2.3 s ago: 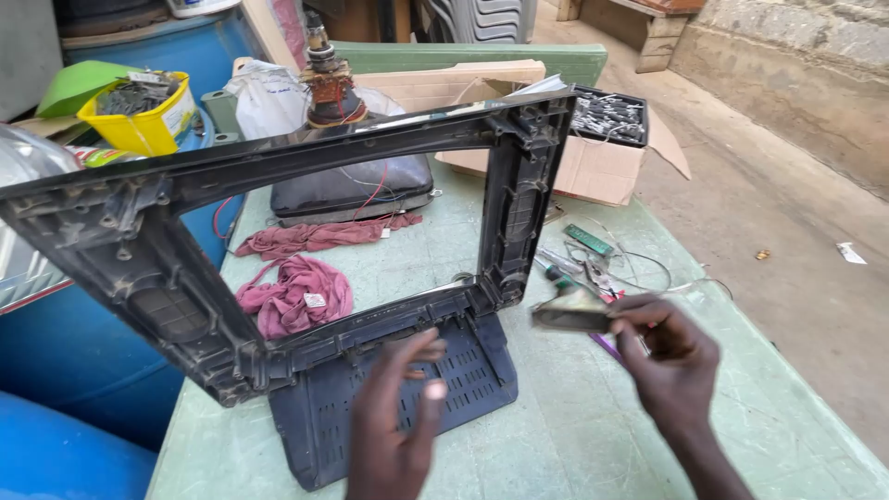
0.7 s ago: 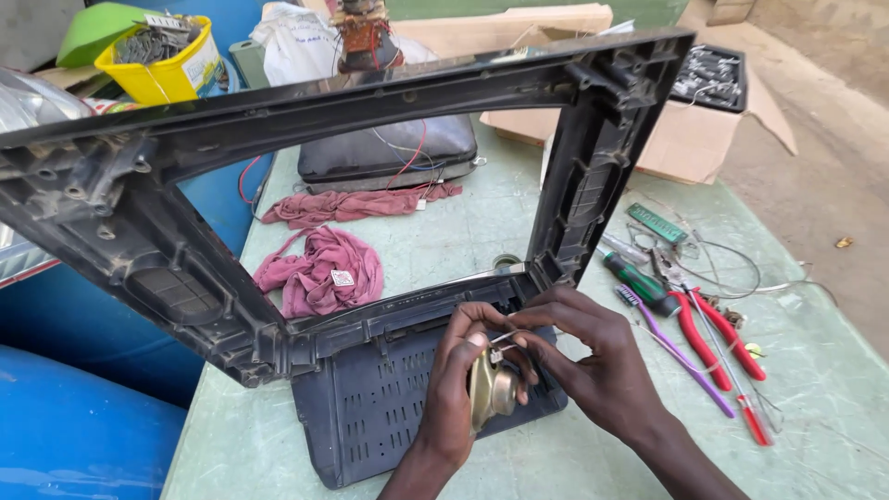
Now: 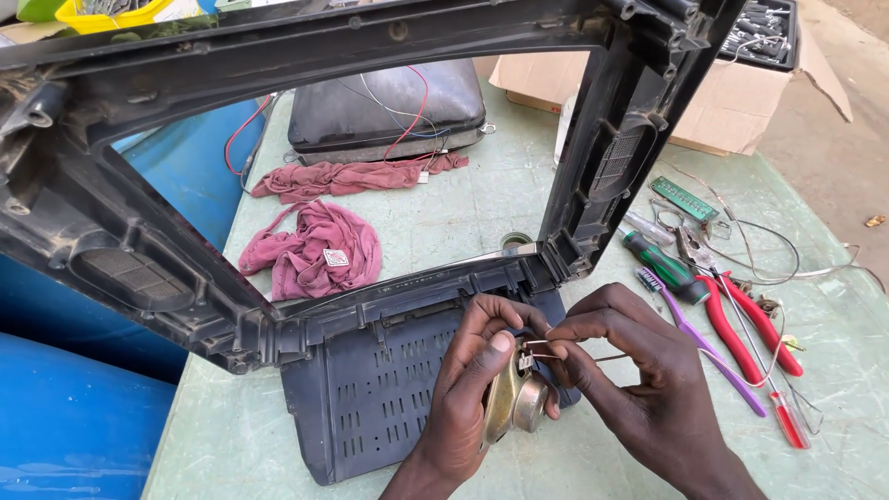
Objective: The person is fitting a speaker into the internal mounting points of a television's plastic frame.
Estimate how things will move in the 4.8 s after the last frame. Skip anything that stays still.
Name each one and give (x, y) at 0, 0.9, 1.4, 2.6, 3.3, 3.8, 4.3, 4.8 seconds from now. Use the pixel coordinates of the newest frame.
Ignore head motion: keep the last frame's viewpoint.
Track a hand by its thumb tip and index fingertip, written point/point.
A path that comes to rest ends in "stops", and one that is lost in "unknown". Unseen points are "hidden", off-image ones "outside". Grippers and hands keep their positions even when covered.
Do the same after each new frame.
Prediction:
left hand: (508, 337)/(520, 331) (501, 333)/(521, 343) (494, 329)/(515, 348) (528, 344)/(534, 348) (537, 345)/(541, 352) (543, 350)/(542, 347) (542, 350)/(544, 353) (534, 344)/(538, 345)
right hand: (553, 347)/(547, 344) (543, 359)/(539, 352) (542, 365)/(535, 357) (538, 358)/(536, 355) (543, 354)/(539, 339) (552, 350)/(544, 345) (553, 347)/(551, 352) (553, 343)/(552, 344)

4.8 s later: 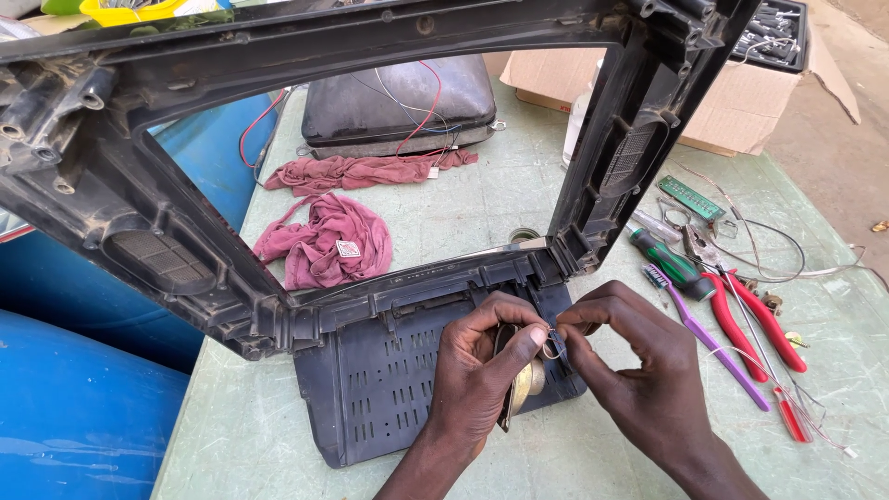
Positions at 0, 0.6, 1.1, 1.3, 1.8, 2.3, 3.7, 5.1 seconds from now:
small oval brass speaker with wires: (522, 379) (521, 380) (522, 383) (522, 384) (525, 386) (524, 384) (519, 393) (533, 345)
left hand: (543, 330)/(546, 331) (549, 332)/(546, 340) (542, 325)/(545, 335) (543, 332)/(541, 345) (544, 326)/(552, 337) (542, 325)/(548, 331) (547, 338)/(538, 304) (565, 315)/(562, 258)
right hand: (561, 329)/(561, 331) (552, 339)/(555, 340) (555, 337)/(554, 338) (550, 340)/(553, 341) (554, 335)/(560, 351) (552, 337)/(555, 350) (560, 334)/(554, 339) (569, 323)/(534, 299)

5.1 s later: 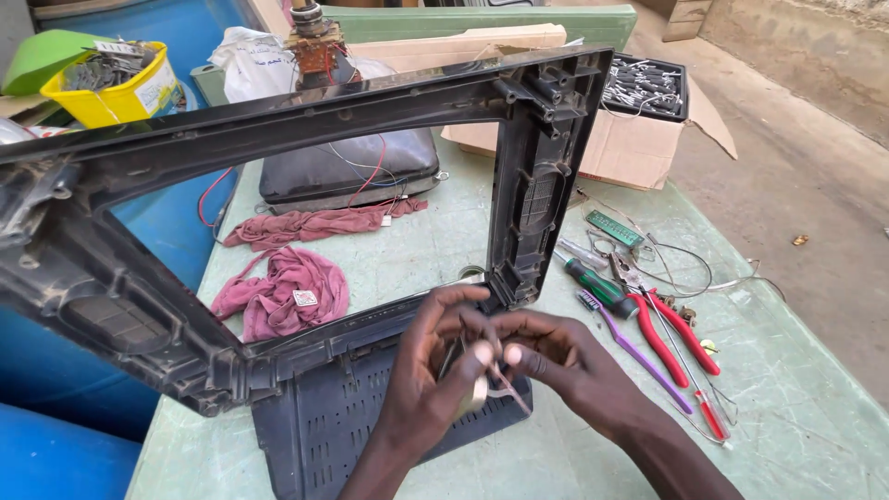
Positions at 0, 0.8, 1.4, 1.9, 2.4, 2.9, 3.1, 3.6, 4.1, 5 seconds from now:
small oval brass speaker with wires: (471, 378) (543, 290) (553, 288) (528, 264) (543, 253) (568, 257) (570, 256) (571, 238) (550, 202) (545, 197)
left hand: (491, 347)/(489, 297) (548, 256)/(577, 194) (563, 244)/(576, 276) (527, 260)/(549, 227) (522, 269)/(558, 216) (549, 267)/(596, 221) (557, 260)/(587, 210) (524, 199)/(476, 135) (557, 215)/(534, 161) (559, 208)/(538, 165)
right hand: (501, 355)/(473, 335) (534, 317)/(542, 283) (561, 302)/(572, 256) (517, 339)/(585, 214) (541, 303)/(572, 237) (560, 293)/(585, 259) (563, 291)/(588, 255) (557, 267)/(597, 234) (545, 235)/(575, 209) (553, 234)/(572, 196)

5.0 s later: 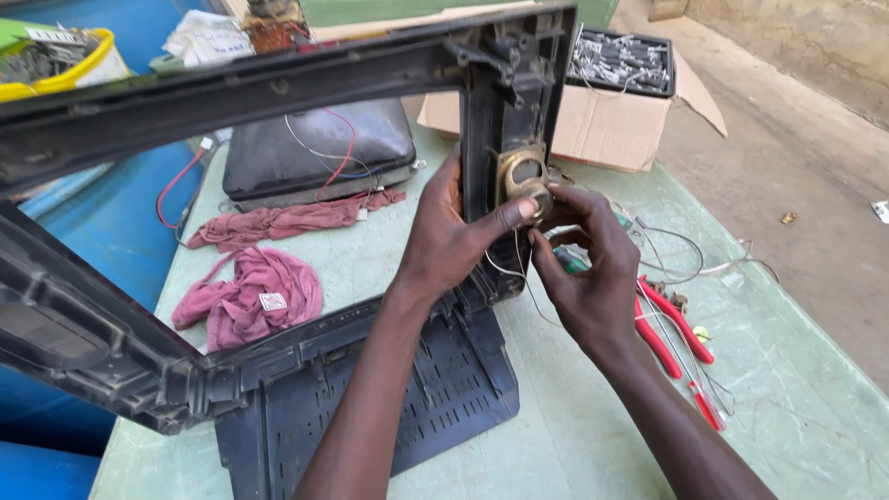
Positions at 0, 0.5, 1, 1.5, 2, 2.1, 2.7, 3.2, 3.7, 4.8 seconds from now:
left hand: (538, 201)/(514, 153) (547, 205)/(517, 165) (541, 204)/(521, 167) (542, 204)/(521, 162) (512, 178)/(509, 141) (512, 178)/(512, 152) (507, 175)/(507, 155) (558, 211)/(511, 174) (564, 198)/(515, 154) (549, 201)/(507, 155)
right hand: (534, 228)/(554, 185) (531, 232)/(531, 191) (536, 225)/(531, 194) (536, 229)/(532, 201) (529, 229)/(536, 181) (530, 231)/(534, 184) (538, 221)/(526, 186) (580, 220)/(542, 188) (692, 312)/(688, 314) (710, 310)/(698, 301)

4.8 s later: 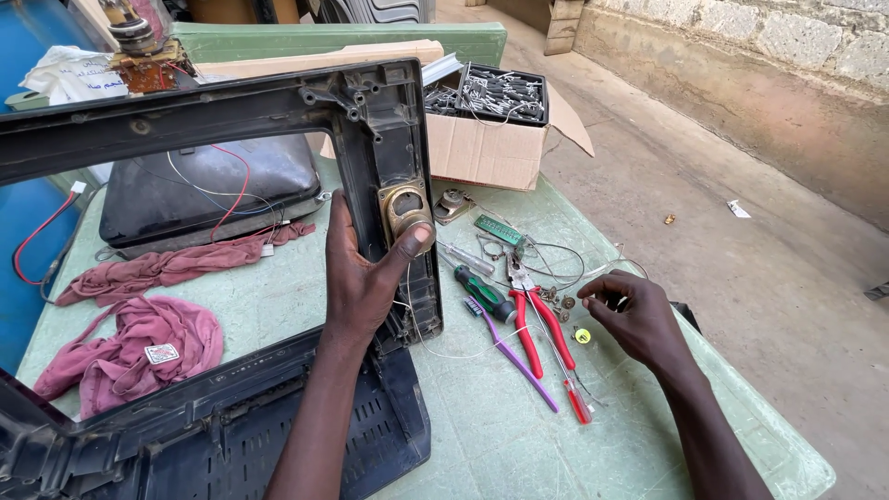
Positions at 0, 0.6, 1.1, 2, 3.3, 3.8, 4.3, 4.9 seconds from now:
right hand: (587, 303)/(577, 296) (573, 309)/(572, 308) (583, 302)/(581, 305) (581, 301)/(576, 297) (581, 302)/(577, 292) (572, 303)/(563, 301) (596, 328)/(595, 332) (601, 313)/(586, 316)

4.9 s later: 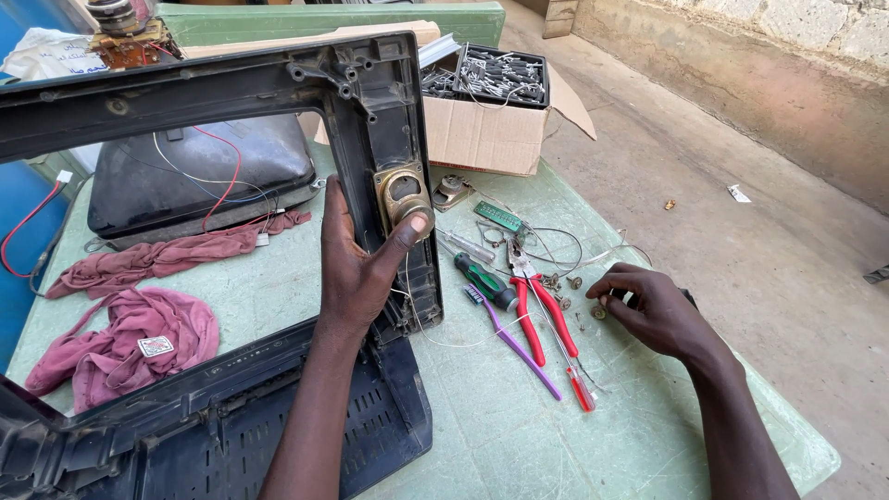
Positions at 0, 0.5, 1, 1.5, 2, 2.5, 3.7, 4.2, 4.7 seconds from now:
right hand: (605, 298)/(590, 302) (584, 310)/(573, 308) (580, 319)/(574, 317) (589, 299)/(586, 294) (590, 295)/(585, 287) (578, 313)/(577, 311) (595, 300)/(585, 298) (585, 295)/(575, 293) (583, 322)/(577, 320)

